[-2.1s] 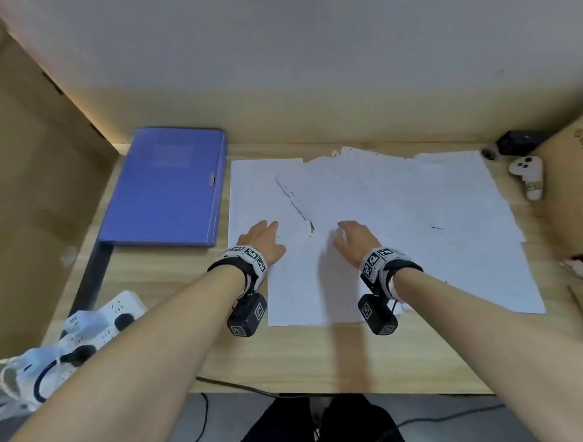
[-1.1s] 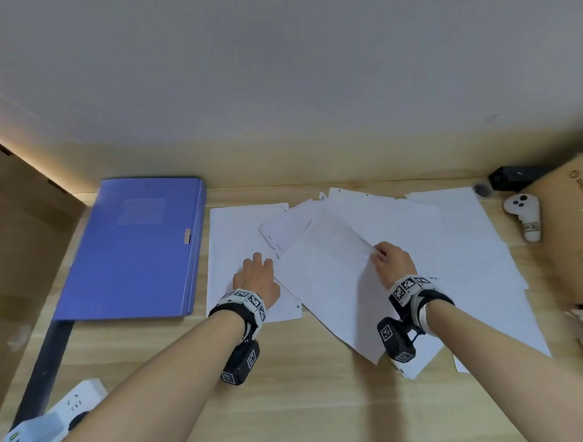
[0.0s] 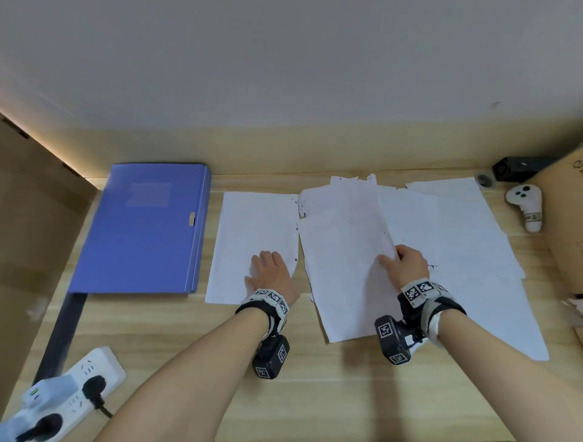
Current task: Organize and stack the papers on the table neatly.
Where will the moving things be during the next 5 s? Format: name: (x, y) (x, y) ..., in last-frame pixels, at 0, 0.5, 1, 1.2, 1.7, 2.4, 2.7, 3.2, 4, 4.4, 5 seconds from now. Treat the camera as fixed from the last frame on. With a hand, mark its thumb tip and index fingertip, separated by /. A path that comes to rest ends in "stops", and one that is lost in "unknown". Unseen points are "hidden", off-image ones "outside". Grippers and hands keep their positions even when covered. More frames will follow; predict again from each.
stack of white papers: (351, 260) (365, 237) (290, 277) (278, 291) (283, 296) (278, 290) (286, 283) (411, 257) (437, 235) (417, 233) (453, 228)
left hand: (290, 289)/(273, 260) (239, 251)/(242, 245) (225, 313)/(231, 312) (220, 322)/(225, 317) (245, 317)/(241, 318) (232, 290)/(223, 284) (278, 270)/(266, 248) (385, 253)/(397, 246) (402, 216)/(405, 209) (371, 215)/(372, 182) (404, 185)/(412, 180)
right hand: (381, 257)/(386, 263) (387, 237)/(398, 245) (272, 301)/(280, 302) (257, 303)/(263, 313) (323, 300)/(330, 300) (325, 301)/(329, 298) (380, 287)/(380, 285) (491, 284)/(500, 274) (516, 253)/(512, 253) (481, 252)/(504, 242) (483, 269)/(502, 262)

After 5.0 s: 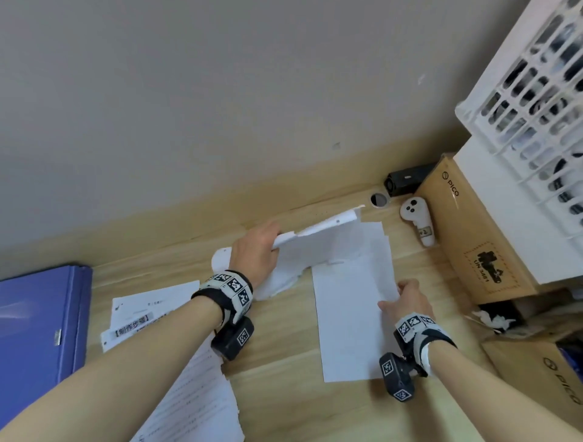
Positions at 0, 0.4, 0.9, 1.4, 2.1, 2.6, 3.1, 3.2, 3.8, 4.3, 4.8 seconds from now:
stack of white papers: (337, 273) (321, 301) (277, 317) (273, 337) (281, 326) (299, 329) (291, 341) (293, 341) (288, 346) (289, 337) (237, 335)
left hand: (272, 246)/(278, 240) (256, 330)/(275, 327) (243, 362)/(257, 344) (210, 387)/(223, 373) (237, 380)/(238, 364) (252, 380)/(238, 357) (242, 378)/(247, 378) (243, 374)/(246, 377) (256, 363)/(249, 377) (233, 354)/(235, 354) (178, 371)/(177, 352)
right hand: (383, 303)/(400, 291) (387, 297)/(394, 295) (297, 354)/(295, 347) (290, 328)/(293, 319) (322, 310)/(324, 318) (362, 303)/(357, 314) (335, 352)/(340, 350) (339, 355)/(343, 350) (330, 342)/(333, 315) (330, 312)/(326, 306) (255, 299)/(253, 277)

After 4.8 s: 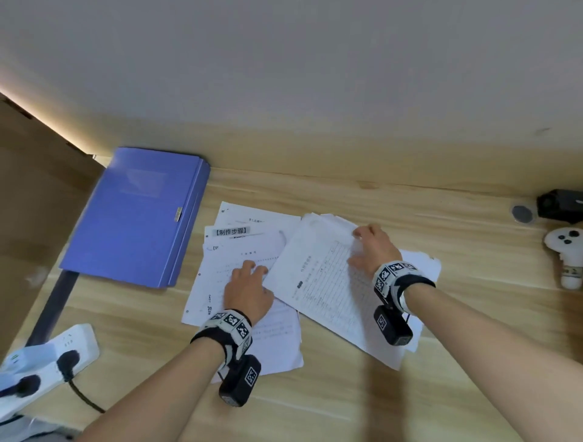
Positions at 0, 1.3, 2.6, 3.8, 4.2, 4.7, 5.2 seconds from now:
stack of white papers: (323, 283) (324, 283) (313, 288) (330, 287) (334, 284) (336, 300) (338, 314)
left hand: (264, 288)/(265, 271) (241, 280)/(213, 250) (272, 283)/(276, 273) (290, 275)/(283, 258) (296, 268)/(294, 242) (304, 287)/(301, 260) (304, 282)/(304, 272)
right hand: (351, 258)/(355, 236) (371, 256)/(378, 254) (343, 289)/(353, 273) (364, 288)/(376, 257) (371, 275)/(382, 253) (367, 293)/(379, 265) (366, 287)/(375, 277)

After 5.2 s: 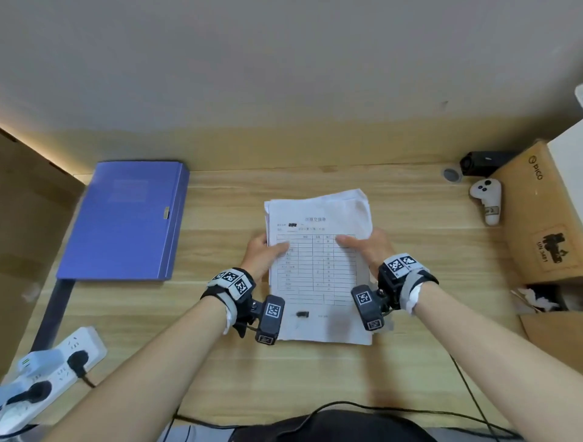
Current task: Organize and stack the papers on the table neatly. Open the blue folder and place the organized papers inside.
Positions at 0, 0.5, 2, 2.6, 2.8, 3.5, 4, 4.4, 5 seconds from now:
stack of white papers: (319, 266) (315, 283) (359, 259) (347, 256) (332, 267) (315, 278) (327, 273) (323, 270) (333, 262)
left hand: (287, 245)/(286, 238) (282, 294)/(274, 282) (300, 286)/(279, 277) (283, 283)/(277, 290) (277, 288)/(274, 293) (287, 276)/(280, 274) (304, 263)/(298, 258) (266, 246)/(255, 231) (111, 222)/(101, 209)
right hand: (337, 239)/(343, 232) (361, 296)/(364, 296) (411, 251)/(412, 245) (389, 250)/(389, 245) (370, 261)/(370, 255) (348, 271)/(351, 258) (362, 271)/(361, 256) (339, 254)/(350, 234) (182, 228)/(192, 218)

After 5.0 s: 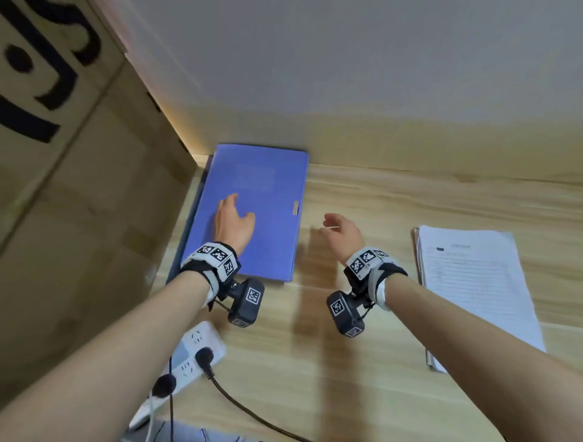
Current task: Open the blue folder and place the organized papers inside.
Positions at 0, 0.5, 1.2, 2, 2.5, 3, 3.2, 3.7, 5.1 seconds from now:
blue folder: (251, 211) (258, 212) (361, 246) (349, 264) (344, 264) (351, 264) (351, 261) (319, 257) (299, 248)
left hand: (248, 212)/(235, 195) (224, 218)/(198, 203) (332, 256)/(319, 241) (394, 303)/(369, 271) (420, 286)/(376, 274) (412, 269)/(386, 260) (373, 259)/(378, 255) (249, 283)/(245, 242) (454, 321)/(451, 318)
right hand: (320, 228)/(325, 217) (289, 242)/(292, 224) (407, 292)/(404, 265) (448, 292)/(441, 278) (465, 302)/(455, 290) (423, 300)/(410, 278) (406, 309)/(399, 283) (410, 301)/(403, 275) (535, 314)/(539, 313)

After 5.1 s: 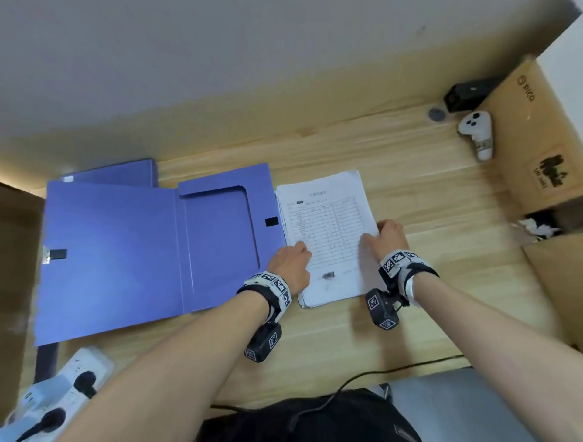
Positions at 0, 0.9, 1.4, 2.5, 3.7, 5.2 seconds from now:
stack of white papers: (328, 237) (321, 191) (243, 226) (134, 247) (217, 234) (230, 237)
blue folder: (196, 248) (196, 248) (196, 248) (231, 239) (205, 249) (215, 254)
left hand: (300, 267)/(303, 265) (279, 205)/(274, 218) (208, 244)/(215, 238) (80, 259)/(93, 259) (188, 253)/(192, 248) (203, 218)/(200, 205)
right hand: (366, 237)/(377, 234) (358, 188)/(356, 186) (272, 220)/(272, 216) (262, 241)/(261, 219) (254, 249)/(253, 250) (262, 244)/(253, 223)

